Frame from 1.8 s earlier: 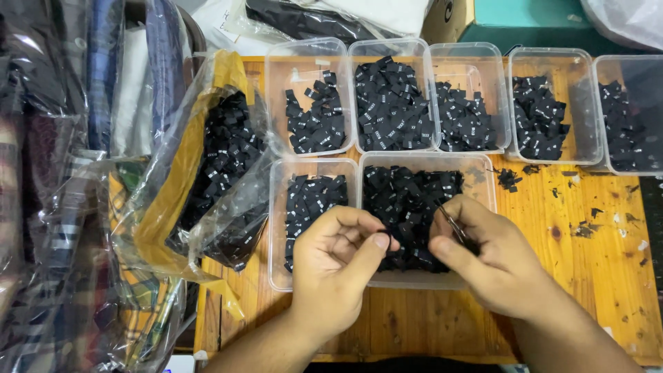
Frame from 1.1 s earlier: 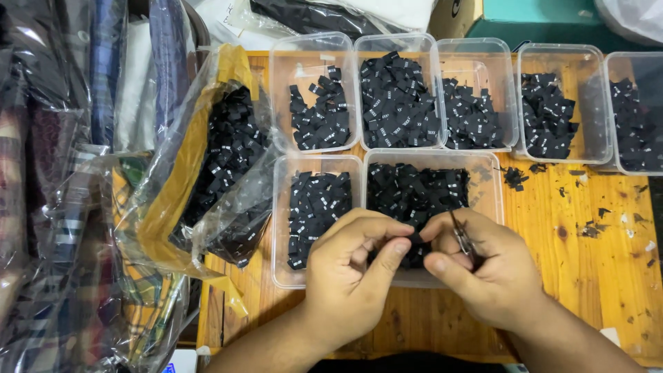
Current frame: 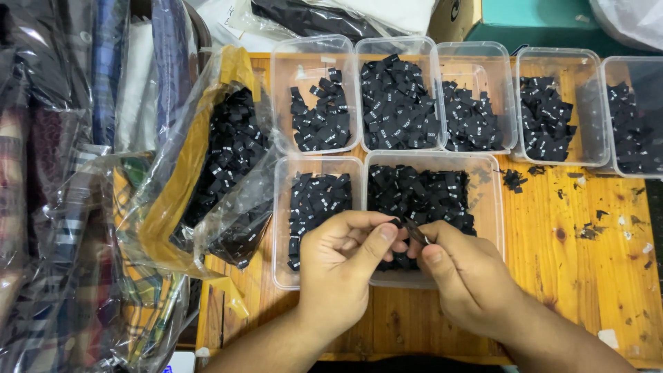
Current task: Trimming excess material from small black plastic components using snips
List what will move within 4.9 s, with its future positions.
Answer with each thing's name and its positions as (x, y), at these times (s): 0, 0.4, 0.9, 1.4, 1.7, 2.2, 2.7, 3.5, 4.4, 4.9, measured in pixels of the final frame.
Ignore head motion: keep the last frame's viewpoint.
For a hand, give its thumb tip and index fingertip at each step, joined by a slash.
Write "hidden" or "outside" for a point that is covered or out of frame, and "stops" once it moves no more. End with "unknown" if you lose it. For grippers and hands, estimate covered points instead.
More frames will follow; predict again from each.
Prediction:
black thread snips: (417, 234) (415, 240) (413, 239) (411, 240) (411, 240) (447, 235) (471, 228) (474, 207) (480, 223) (471, 194)
small black label: (397, 224) (401, 229) (403, 231) (402, 232) (402, 233) (404, 229) (420, 238) (426, 234) (427, 239) hidden
left hand: (391, 230)/(393, 224) (395, 237)/(398, 229) (396, 239)/(399, 232) (394, 239)/(396, 235) (395, 240)/(396, 238) (396, 237)/(402, 226) (416, 249)/(417, 215) (420, 248)/(417, 233) (418, 241)/(421, 238) (372, 226)/(372, 195)
right hand: (428, 253)/(411, 250) (423, 256)/(407, 249) (421, 257)/(409, 249) (419, 257)/(411, 254) (418, 255)/(411, 254) (447, 242)/(430, 248) (433, 240)/(437, 236) (442, 228)/(445, 238) (439, 237)/(437, 232) (454, 203)/(454, 191)

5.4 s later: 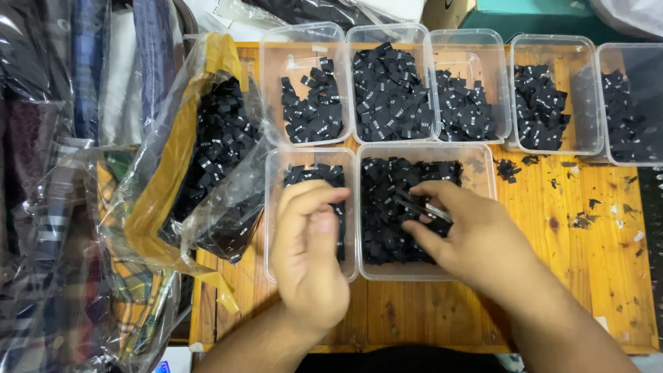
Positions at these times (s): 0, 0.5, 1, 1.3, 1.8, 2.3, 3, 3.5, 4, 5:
black thread snips: (427, 210) (435, 207) (467, 216) (465, 241) (469, 237) (461, 236) (456, 241) (458, 239) (464, 238) (468, 210)
small black label: hidden hidden (423, 227) (416, 244) (406, 235) (412, 241) (412, 238) (414, 237) (413, 237) hidden
left hand: (323, 219)/(344, 196) (350, 226)/(361, 229) (403, 238)/(418, 222) (416, 243)/(410, 252) (401, 231)/(401, 246) (399, 236)/(410, 238) (407, 237)/(404, 246) (410, 239)/(408, 242) (405, 236)/(403, 246) (368, 226)/(362, 199)
right hand: (410, 229)/(414, 192) (411, 224)/(416, 187) (420, 239)/(428, 193) (414, 257)/(423, 210) (425, 248)/(426, 231) (421, 242)/(429, 245) (415, 249)/(423, 244) (418, 248)/(429, 247) (422, 244)/(428, 243) (435, 212)/(437, 216)

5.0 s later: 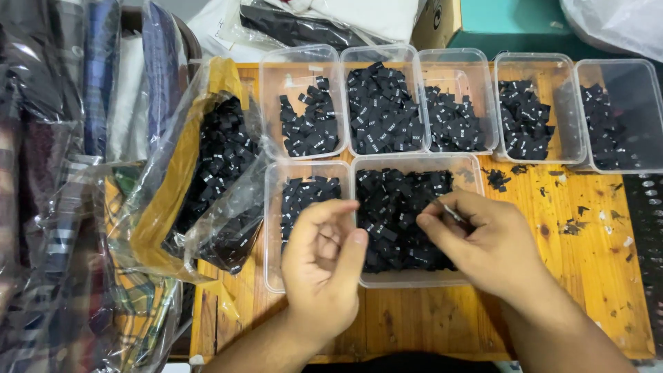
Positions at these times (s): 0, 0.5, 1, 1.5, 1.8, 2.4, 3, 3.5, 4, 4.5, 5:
black thread snips: (456, 217) (423, 227) (405, 223) (460, 205) (455, 212) (461, 217) (460, 218) (461, 220) (421, 236) (390, 235) (390, 235)
small black label: hidden hidden hidden (404, 232) (400, 240) (401, 245) (397, 246) (404, 248) (379, 225) (373, 224) (371, 227)
left hand: (359, 233)/(353, 207) (339, 229)/(313, 201) (338, 234)/(323, 205) (396, 240)/(389, 221) (391, 239)/(382, 216) (394, 241)/(373, 217) (388, 240)/(373, 217) (396, 246)/(396, 241) (372, 231)/(356, 229) (368, 232)/(360, 223) (363, 231)/(347, 207)
right hand: (425, 220)/(427, 224) (407, 236)/(430, 234) (408, 239)/(415, 232) (419, 234)/(461, 231) (412, 245)/(455, 241) (410, 249)/(457, 242) (410, 253)/(457, 243) (415, 250)/(461, 245) (425, 242)/(411, 258) (402, 257)/(387, 249) (403, 250)/(395, 263)

